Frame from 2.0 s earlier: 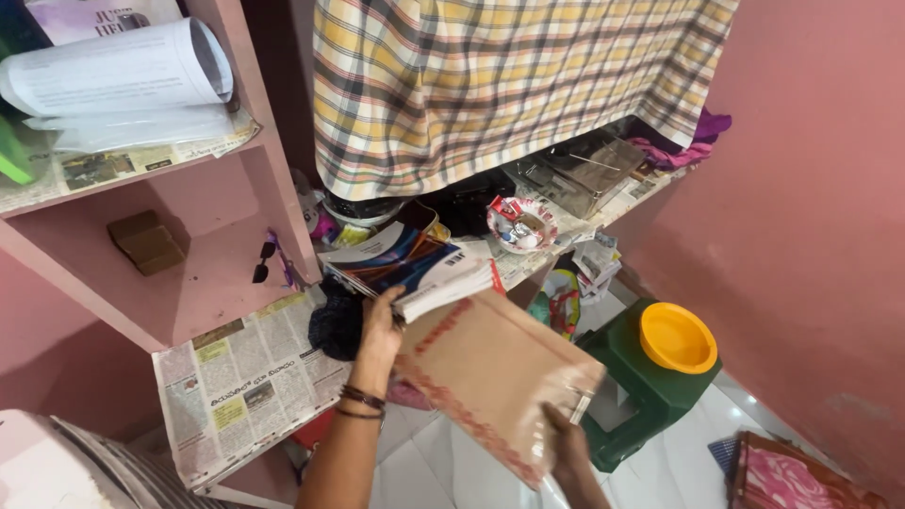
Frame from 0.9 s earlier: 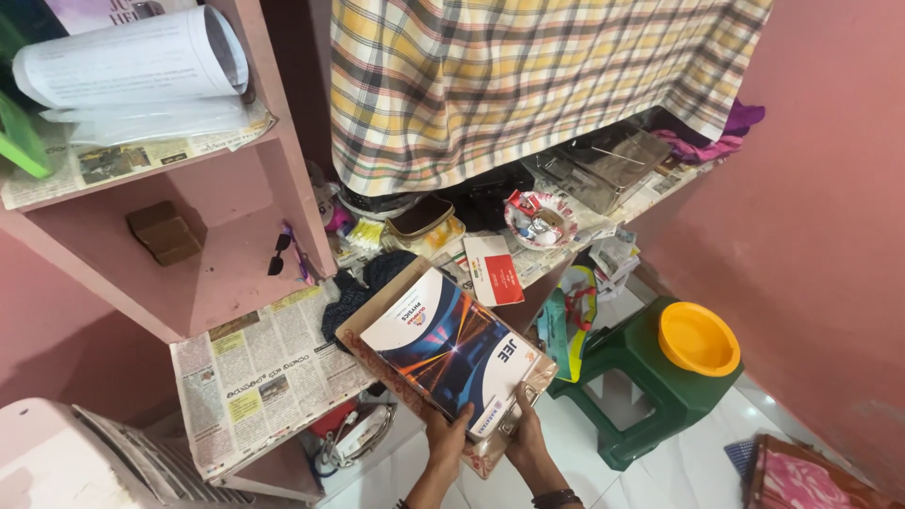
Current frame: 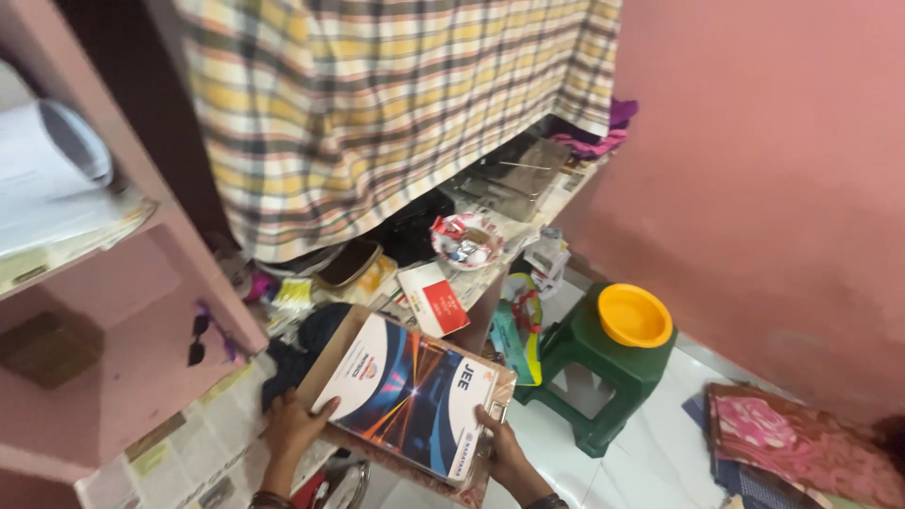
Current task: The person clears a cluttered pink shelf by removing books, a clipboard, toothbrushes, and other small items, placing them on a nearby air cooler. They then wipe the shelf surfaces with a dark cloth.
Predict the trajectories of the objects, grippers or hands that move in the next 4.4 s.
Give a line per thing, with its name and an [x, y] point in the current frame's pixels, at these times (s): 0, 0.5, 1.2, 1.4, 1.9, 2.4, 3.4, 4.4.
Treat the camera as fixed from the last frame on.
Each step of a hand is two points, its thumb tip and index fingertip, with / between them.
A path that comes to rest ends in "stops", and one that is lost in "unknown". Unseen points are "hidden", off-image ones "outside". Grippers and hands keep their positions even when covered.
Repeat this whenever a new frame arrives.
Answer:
JEE physics books: [406, 397] [402, 397] [427, 389] [455, 368] [535, 308] [569, 262] [587, 223] [571, 197]
brown clipboard: [399, 413] [397, 407] [427, 401] [454, 379] [535, 322] [566, 274] [582, 228] [571, 203]
left hand: [341, 402]/[292, 390] [339, 393]/[297, 397] [375, 387]/[317, 387] [415, 363]/[393, 372] [482, 316]/[473, 320] [516, 238]/[505, 238] [514, 166]/[503, 157] [564, 179]/[533, 183]
right hand: [480, 406]/[469, 404] [480, 402]/[477, 399] [535, 390]/[533, 383] [570, 371]/[561, 364] [657, 303]/[644, 303] [663, 260]/[653, 265] [669, 204]/[661, 208] [639, 156]/[634, 164]

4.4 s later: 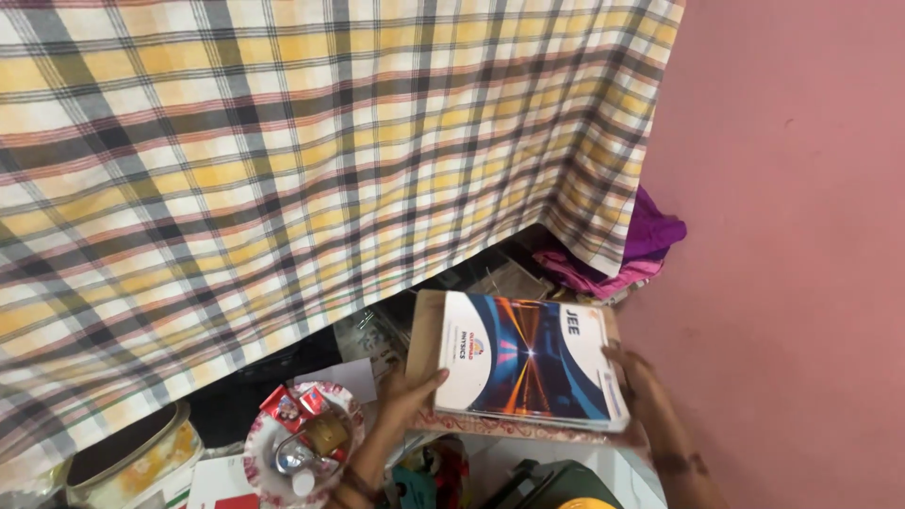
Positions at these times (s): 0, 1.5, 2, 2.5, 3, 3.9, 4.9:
JEE physics books: [527, 358] [507, 291] stops
brown clipboard: [516, 373] [504, 316] [481, 329] stops
left hand: [448, 378]/[417, 360] [454, 335]/[430, 338] [423, 373]/[408, 363] outside outside outside outside
right hand: [607, 349]/[603, 353] [564, 303]/[584, 296] [529, 328]/[543, 323] [296, 406]/[312, 388] outside outside outside

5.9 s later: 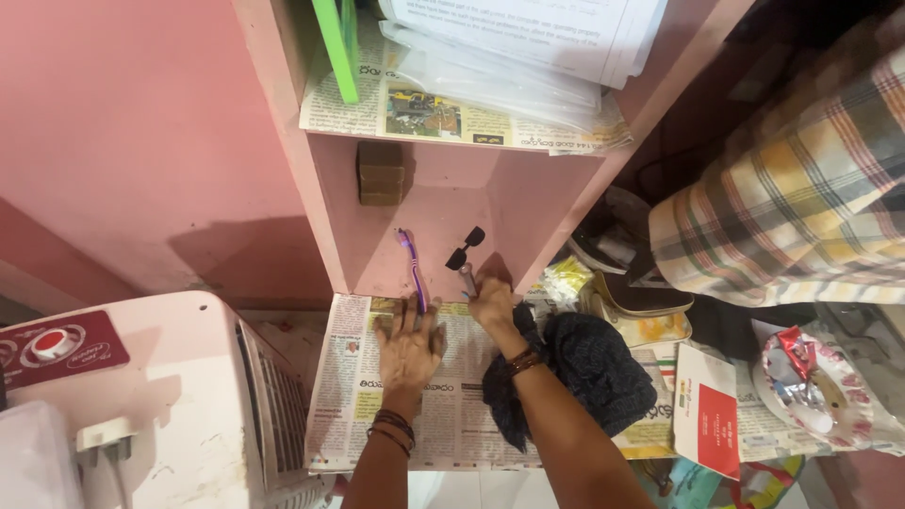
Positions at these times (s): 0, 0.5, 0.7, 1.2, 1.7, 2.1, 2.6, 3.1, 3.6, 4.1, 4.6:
purple toothbrush: [414, 270] [414, 270] [414, 270] [414, 270] [414, 270] [414, 270] [414, 270] [414, 270] [425, 254] [398, 242] [385, 238]
small metal wrench: [470, 280] [466, 315] [497, 335] [690, 385] [806, 385] [814, 376] hidden hidden hidden hidden hidden
left hand: [440, 329]/[433, 298] [445, 330]/[443, 303] [485, 343]/[483, 334] [659, 392]/[662, 382] [722, 425]/[728, 423] [686, 408]/[690, 407] [566, 366]/[563, 354] [453, 340]/[447, 308] [425, 304]/[417, 282] [404, 292]/[396, 274] [400, 263]/[397, 264]
right hand: [476, 294]/[478, 290] [477, 338]/[476, 321] [506, 352]/[507, 343] [691, 401]/[695, 387] [798, 398]/[791, 393] [803, 385]/[804, 383] [651, 352]/[652, 352] [474, 345]/[470, 336] [437, 295]/[433, 285] [400, 217]/[407, 194] [394, 215]/[405, 192]

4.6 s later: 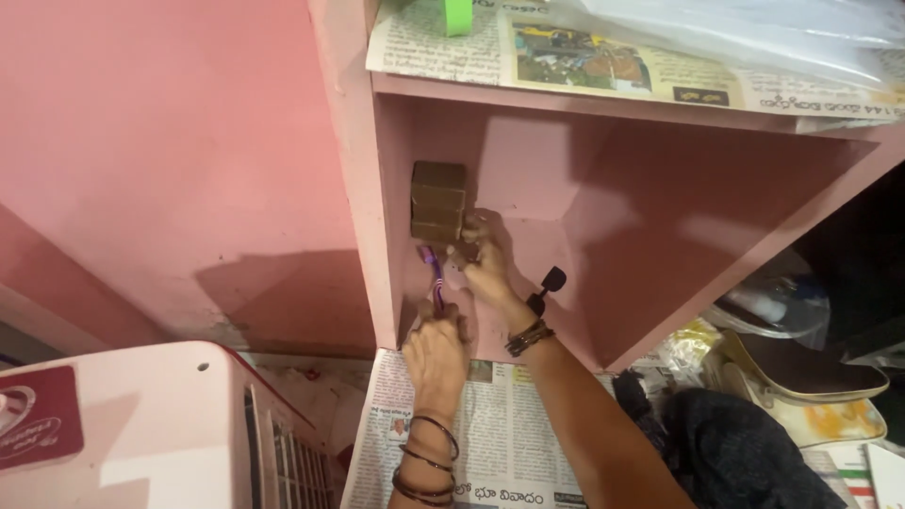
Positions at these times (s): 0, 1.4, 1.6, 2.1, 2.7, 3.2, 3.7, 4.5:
purple toothbrush: [436, 280] [432, 275] [432, 279] [444, 296] stops
small brown cardboard box: [438, 202] [479, 229] [502, 258] [536, 371] [197, 463] [137, 497] outside outside
left hand: [460, 316]/[455, 317] [461, 333]/[447, 306] [458, 322]/[444, 316] [453, 438]/[450, 399] outside outside outside outside
right hand: [449, 250]/[463, 221] [456, 266]/[506, 209] [480, 290]/[537, 237] [508, 435]/[601, 349] outside/[155, 481] outside outside outside

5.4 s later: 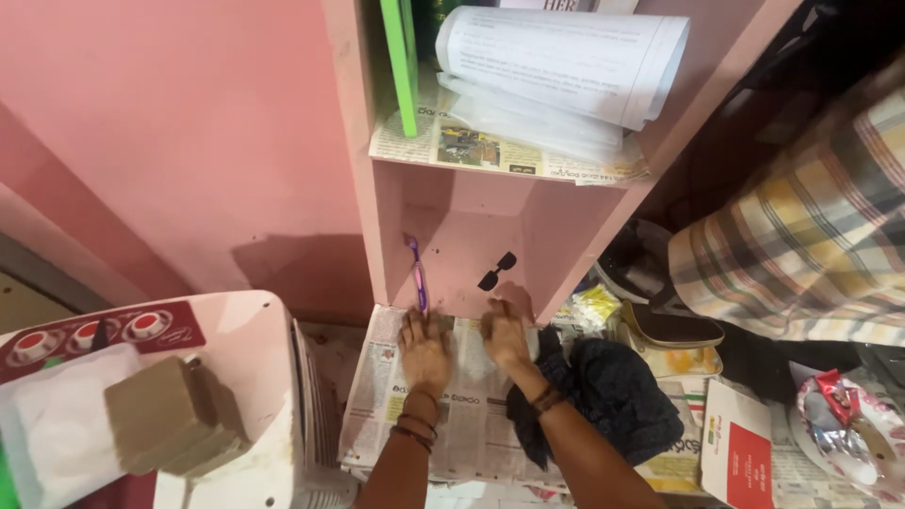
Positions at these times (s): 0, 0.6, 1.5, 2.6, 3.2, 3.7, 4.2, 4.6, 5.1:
purple toothbrush: [419, 276] [419, 276] [419, 276] [412, 289] [456, 391] outside outside outside outside
black clip-on sunglasses: [496, 271] [483, 266] [476, 287] [398, 379] outside outside outside outside hidden
left hand: [447, 333]/[430, 307] [444, 328]/[428, 308] [447, 333]/[435, 317] [397, 408]/[387, 403] [391, 505]/[391, 503] outside outside outside outside
right hand: [490, 329]/[489, 302] [482, 284]/[477, 268] [474, 310]/[470, 294] [417, 320]/[432, 313] [424, 454]/[419, 442] outside outside outside outside

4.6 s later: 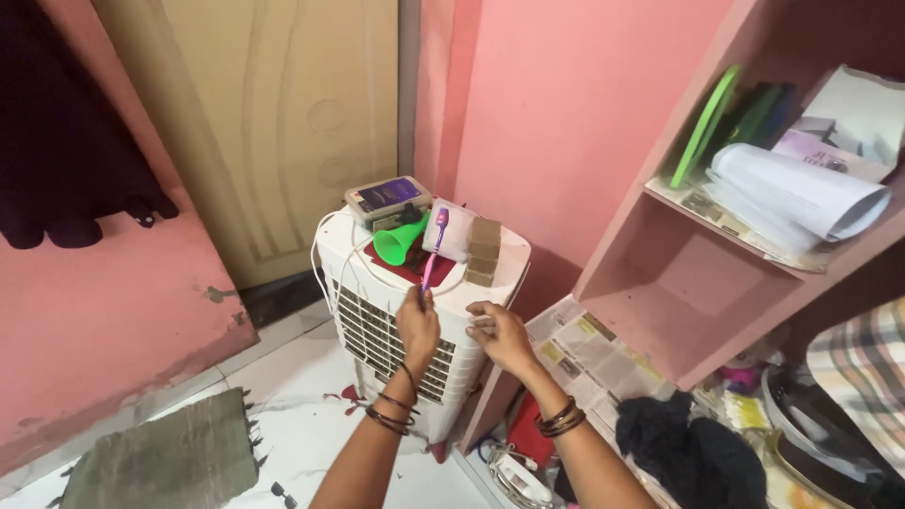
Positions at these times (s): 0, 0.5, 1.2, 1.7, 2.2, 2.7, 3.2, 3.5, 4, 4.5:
purple toothbrush: [433, 254] [387, 183] [390, 176] [385, 179] [385, 179] [385, 179] [385, 179] [385, 179] [385, 179] hidden
dark cloth: [690, 452] [690, 452] [690, 452] [690, 452] [694, 438] [688, 441] [687, 393] [588, 351] [496, 378] [495, 387]
left hand: [427, 292]/[425, 288] [369, 216]/[375, 193] [382, 198]/[374, 182] [493, 226]/[495, 198] [572, 377]/[582, 355] [565, 392]/[574, 368] [568, 392]/[571, 370] [561, 326]/[581, 337] [513, 350]/[498, 353] [514, 349]/[501, 345]
right hand: [469, 330]/[470, 309] [455, 260]/[454, 246] [417, 248]/[427, 224] [486, 268]/[501, 246] [625, 406]/[638, 397] [659, 430]/[677, 418] [702, 389]/[711, 389] [600, 359]/[611, 352] [579, 407]/[595, 412] [612, 445]/[625, 457]

